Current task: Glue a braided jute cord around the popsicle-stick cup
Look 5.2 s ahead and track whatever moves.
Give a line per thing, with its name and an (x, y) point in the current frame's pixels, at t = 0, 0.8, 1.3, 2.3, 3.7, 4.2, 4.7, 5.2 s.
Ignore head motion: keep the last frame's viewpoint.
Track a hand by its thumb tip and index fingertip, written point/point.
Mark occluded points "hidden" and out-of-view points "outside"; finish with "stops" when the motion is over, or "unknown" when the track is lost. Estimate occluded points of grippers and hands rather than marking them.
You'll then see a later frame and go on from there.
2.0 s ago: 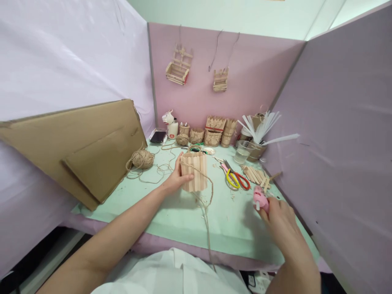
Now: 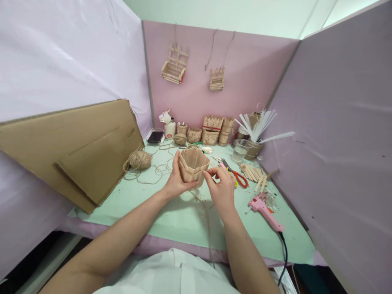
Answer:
popsicle-stick cup: (194, 167) (196, 170) (197, 176) (197, 175) (197, 179) stops
left hand: (199, 183)/(176, 151) (199, 185)/(179, 151) (199, 187)/(185, 153) (200, 188)/(185, 153) (199, 191)/(187, 154) (198, 185)/(186, 155) (198, 184)/(187, 156) (196, 187)/(189, 155)
right hand: (206, 171)/(207, 175) (211, 171)/(212, 174) (215, 172)/(214, 176) (204, 182)/(203, 167) (206, 179)/(202, 171) (202, 179)/(199, 164) (198, 171)/(196, 157) (209, 181)/(206, 162)

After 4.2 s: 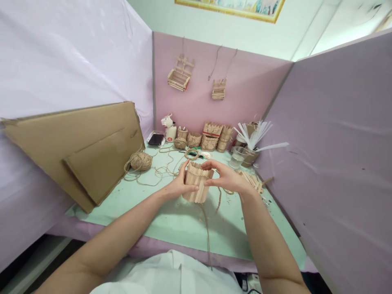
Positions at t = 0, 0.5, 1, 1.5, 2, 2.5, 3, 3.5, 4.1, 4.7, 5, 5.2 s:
braided jute cord: (206, 177) (204, 176) (209, 180) (207, 187) (210, 189) (210, 188) (209, 188) (207, 186) (209, 186) (205, 183) stops
left hand: (200, 188)/(188, 159) (199, 187)/(188, 160) (197, 190)/(190, 159) (194, 196)/(190, 158) (206, 193)/(205, 188) (204, 191)/(201, 189) (202, 193)/(199, 192) (200, 191)/(197, 192) (212, 194)/(202, 192) (197, 185)/(194, 185) stops
right hand: (204, 182)/(201, 168) (200, 174)/(199, 161) (210, 185)/(208, 167) (210, 189)/(210, 187) (215, 193)/(216, 186) (217, 188)/(215, 190) (216, 186)/(214, 187) (213, 183)/(212, 186) (213, 182)/(213, 185) (210, 184)/(212, 189) stops

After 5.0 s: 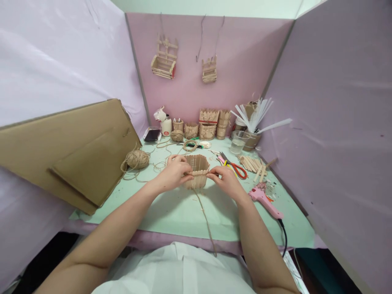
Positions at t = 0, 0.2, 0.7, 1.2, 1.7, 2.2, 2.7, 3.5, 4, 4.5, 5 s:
pink hot glue gun: (264, 201) (264, 201) (264, 201) (260, 197) (257, 194) (224, 194) (207, 195) (222, 185) (210, 176) stops
braided jute cord: (201, 174) (200, 174) (196, 181) (190, 191) (191, 191) (191, 191) (190, 190) (199, 179) (197, 171) stops
left hand: (193, 178)/(190, 178) (193, 179)/(190, 177) (185, 180)/(191, 163) (183, 176)/(192, 164) (186, 178)/(193, 168) (187, 179)/(194, 167) (185, 178)/(194, 167) (196, 174)/(179, 149) (193, 169)/(175, 152) stops
right hand: (207, 175)/(210, 178) (207, 174)/(209, 178) (208, 185)/(207, 186) (262, 201)/(270, 199) (253, 195)/(262, 200) (222, 198)/(220, 197) (206, 201)/(206, 199) (216, 192)/(215, 189) (206, 183)/(206, 184) (205, 182)/(205, 182) (206, 182)/(205, 180)

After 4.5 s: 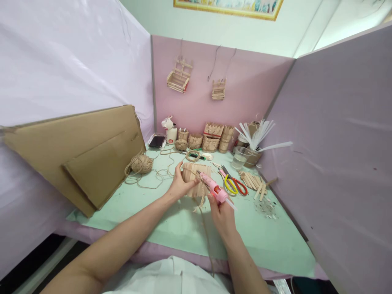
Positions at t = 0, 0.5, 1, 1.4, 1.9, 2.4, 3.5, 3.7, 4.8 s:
pink hot glue gun: (214, 188) (214, 188) (215, 188) (215, 187) (216, 187) (218, 188) (256, 208) (259, 211) (259, 211)
braided jute cord: (201, 182) (201, 182) (201, 182) (200, 182) (201, 183) (201, 182) (199, 181) (200, 180) (201, 172)
right hand: (210, 194)/(209, 194) (211, 194)/(209, 193) (211, 194)/(209, 190) (211, 194)/(209, 190) (211, 194)/(210, 189) (213, 193)/(211, 189) (259, 209)/(264, 211) (245, 194)/(247, 190) (207, 173)/(204, 177)

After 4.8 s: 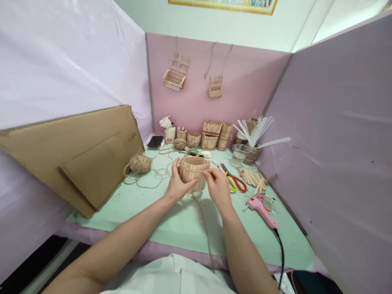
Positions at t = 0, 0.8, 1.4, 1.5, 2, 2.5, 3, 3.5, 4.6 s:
popsicle-stick cup: (194, 173) (196, 177) (193, 174) (193, 173) (192, 174) (195, 175) (199, 178) (200, 181) (202, 180)
pink hot glue gun: (261, 210) (261, 210) (258, 205) (258, 205) (261, 203) (273, 217) stops
braided jute cord: (199, 171) (200, 172) (200, 165) (200, 163) (200, 164) (203, 169) (201, 181) stops
left hand: (196, 180)/(178, 158) (197, 180)/(181, 159) (191, 171)/(179, 162) (189, 170)/(178, 162) (191, 170)/(179, 162) (196, 177)/(180, 159) (200, 192)/(188, 159) (198, 184)/(199, 182) (199, 183)/(199, 184)

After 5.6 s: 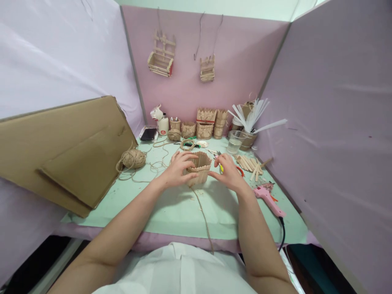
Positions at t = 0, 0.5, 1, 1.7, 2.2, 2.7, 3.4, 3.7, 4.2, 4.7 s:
popsicle-stick cup: (198, 170) (199, 170) (199, 171) (197, 172) (198, 171) (197, 170) (196, 170) (194, 170) (193, 169) (190, 167)
braided jute cord: (202, 169) (206, 168) (207, 168) (206, 169) (207, 169) (205, 170) (203, 170) (202, 170) (198, 166) (193, 168)
left hand: (199, 175)/(195, 171) (205, 169)/(197, 176) (205, 170)/(197, 177) (203, 175)/(197, 172) (205, 176)/(198, 177) (204, 179)/(197, 176) (202, 175)/(194, 178) (202, 174)/(195, 178) (191, 171)/(187, 175) (190, 172)/(186, 174)
right hand: (209, 172)/(214, 167) (210, 171)/(212, 173) (212, 170)/(214, 172) (212, 169)/(209, 171) (212, 168)/(209, 170) (208, 170)/(208, 174) (208, 170)/(208, 175) (207, 170)/(208, 175) (204, 173)/(205, 167) (196, 173)/(192, 167)

